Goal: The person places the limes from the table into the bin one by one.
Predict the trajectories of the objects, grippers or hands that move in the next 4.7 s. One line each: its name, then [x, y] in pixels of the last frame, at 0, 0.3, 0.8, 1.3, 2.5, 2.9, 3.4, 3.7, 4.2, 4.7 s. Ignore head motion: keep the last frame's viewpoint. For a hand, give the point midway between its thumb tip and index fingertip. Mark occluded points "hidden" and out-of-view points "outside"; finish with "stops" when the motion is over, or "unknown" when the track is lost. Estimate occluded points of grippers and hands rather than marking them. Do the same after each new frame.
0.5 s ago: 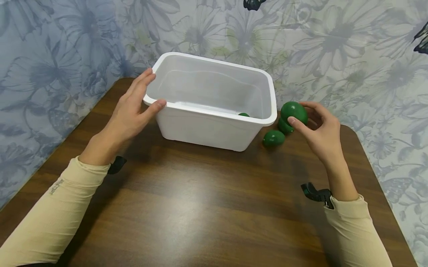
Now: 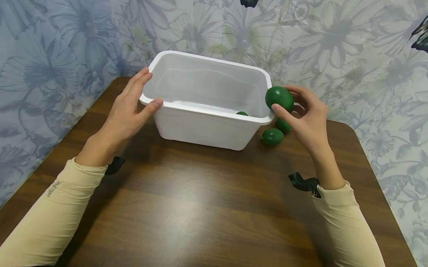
green lime: [280, 99] [270, 99] [253, 106] hidden [219, 110] stops
right hand: [273, 98] [263, 98] [246, 105] [248, 105] [278, 108] [276, 117] [269, 129] [265, 134] [264, 137] [267, 131]

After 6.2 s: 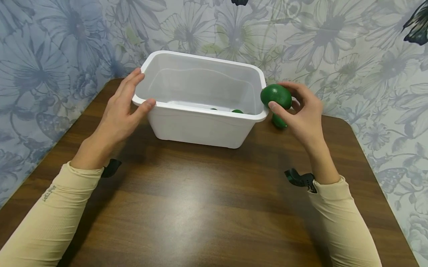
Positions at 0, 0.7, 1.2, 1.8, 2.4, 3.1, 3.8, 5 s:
green lime: [276, 97] [250, 100] [226, 102] [197, 104] stops
green lime: [280, 122] [280, 122] [280, 122] [280, 122] [280, 122] [281, 119] [277, 122] [283, 97]
right hand: [269, 95] [242, 98] [241, 102] [266, 91] [278, 100] [274, 113] [269, 118] [275, 93]

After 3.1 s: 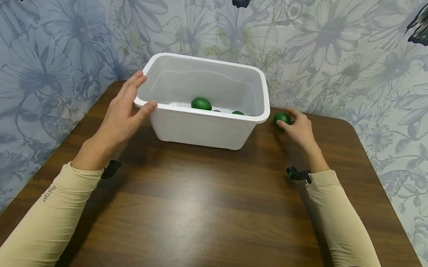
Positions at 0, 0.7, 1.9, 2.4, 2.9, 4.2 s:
green lime: [282, 120] [278, 123] [283, 99] [269, 92] [249, 100] hidden
right hand: [275, 114] [270, 120] [276, 94] [266, 88] [245, 96] [254, 99]

